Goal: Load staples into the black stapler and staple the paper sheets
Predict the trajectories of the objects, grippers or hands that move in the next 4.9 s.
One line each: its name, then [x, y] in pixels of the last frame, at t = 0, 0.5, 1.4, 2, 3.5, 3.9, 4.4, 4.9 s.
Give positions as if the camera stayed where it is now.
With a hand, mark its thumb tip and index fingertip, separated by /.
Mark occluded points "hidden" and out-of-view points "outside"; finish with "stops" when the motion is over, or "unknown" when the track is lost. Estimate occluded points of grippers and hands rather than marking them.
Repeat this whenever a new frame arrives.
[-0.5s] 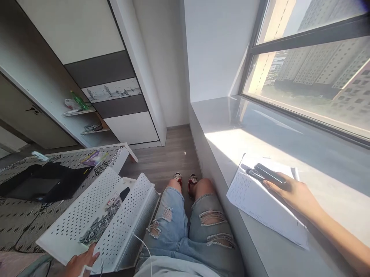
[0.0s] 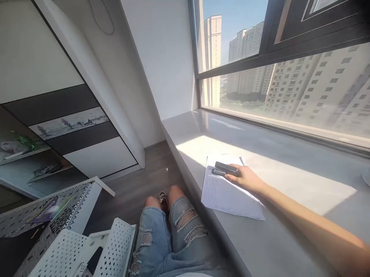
black stapler: [228, 170] [225, 170] [250, 163] [244, 165] [256, 159] [255, 158] [253, 158] [248, 163]
handwritten paper sheets: [230, 189] [230, 189] [221, 175] [216, 169] [225, 179] [224, 179] [224, 179] [223, 168]

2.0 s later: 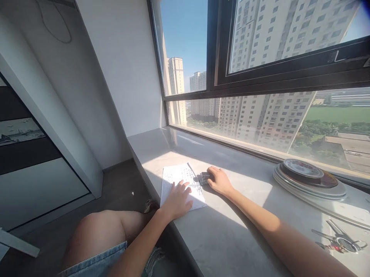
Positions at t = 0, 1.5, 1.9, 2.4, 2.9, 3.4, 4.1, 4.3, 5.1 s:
black stapler: [206, 178] [214, 171] [214, 171] [212, 171] [209, 176] [208, 176] [206, 178] [205, 178] [203, 177]
handwritten paper sheets: [183, 187] [192, 195] [191, 196] [191, 195] [190, 184] [187, 179] stops
left hand: [191, 200]/[193, 193] [191, 168]/[195, 167] [179, 166]/[181, 163] [177, 172]/[175, 166] [203, 187]/[203, 178] [207, 186]/[206, 176] [208, 187]/[203, 178] [209, 189]/[203, 178] [207, 189]/[201, 175]
right hand: [211, 180]/[210, 177] [219, 173]/[218, 170] [218, 173]/[219, 171] [217, 174]/[215, 171] [214, 178]/[208, 175] [214, 179]/[209, 176] [206, 169]/[206, 176] [205, 169]/[206, 176] [201, 175]/[202, 177]

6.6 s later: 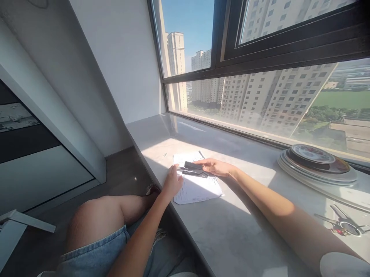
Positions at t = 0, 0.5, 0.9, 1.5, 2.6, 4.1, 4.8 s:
black stapler: [194, 169] [191, 164] [187, 167] [187, 168] [190, 171] [187, 167] [187, 167]
left hand: [180, 177]/[181, 165] [174, 168]/[172, 162] [175, 167]/[176, 167] [186, 173]/[186, 171] [166, 163]/[172, 161] [166, 164]/[169, 162] [163, 164]/[166, 163]
right hand: [203, 170]/[193, 166] [199, 171]/[188, 163] [196, 172]/[185, 169] [186, 182]/[183, 177] [212, 158]/[208, 156] [193, 176]/[197, 171] [193, 176]/[196, 171]

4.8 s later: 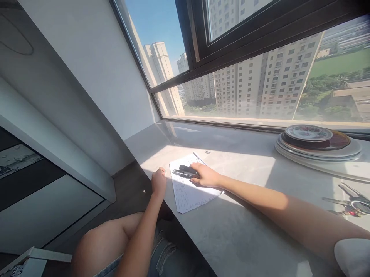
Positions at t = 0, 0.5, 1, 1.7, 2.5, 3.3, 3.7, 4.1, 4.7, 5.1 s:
black stapler: [187, 172] [187, 172] [188, 172] [188, 172] [190, 172] [198, 175] [204, 177] stops
left hand: [163, 173]/[166, 171] [163, 171]/[165, 169] [168, 165]/[168, 163] [179, 173]/[182, 171] [179, 182]/[183, 167] [157, 194]/[164, 192] [158, 190]/[165, 186] [155, 189]/[160, 187] [156, 189]/[161, 187] [180, 185]/[185, 181]

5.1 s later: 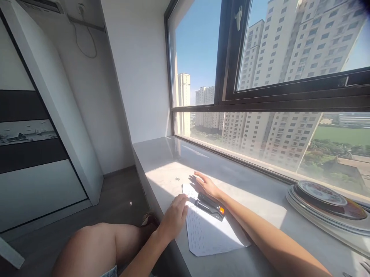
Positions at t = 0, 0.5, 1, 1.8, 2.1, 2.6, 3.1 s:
black stapler: [210, 205] [205, 203] [215, 200] [230, 196] [228, 196] [223, 196] [221, 197]
left hand: [186, 207]/[191, 204] [192, 214]/[194, 204] [189, 212]/[192, 203] [189, 211]/[191, 203] [209, 215]/[214, 208] [222, 217]/[229, 207] [222, 220]/[227, 210]
right hand: [197, 178]/[194, 176] [208, 210]/[205, 199] unknown

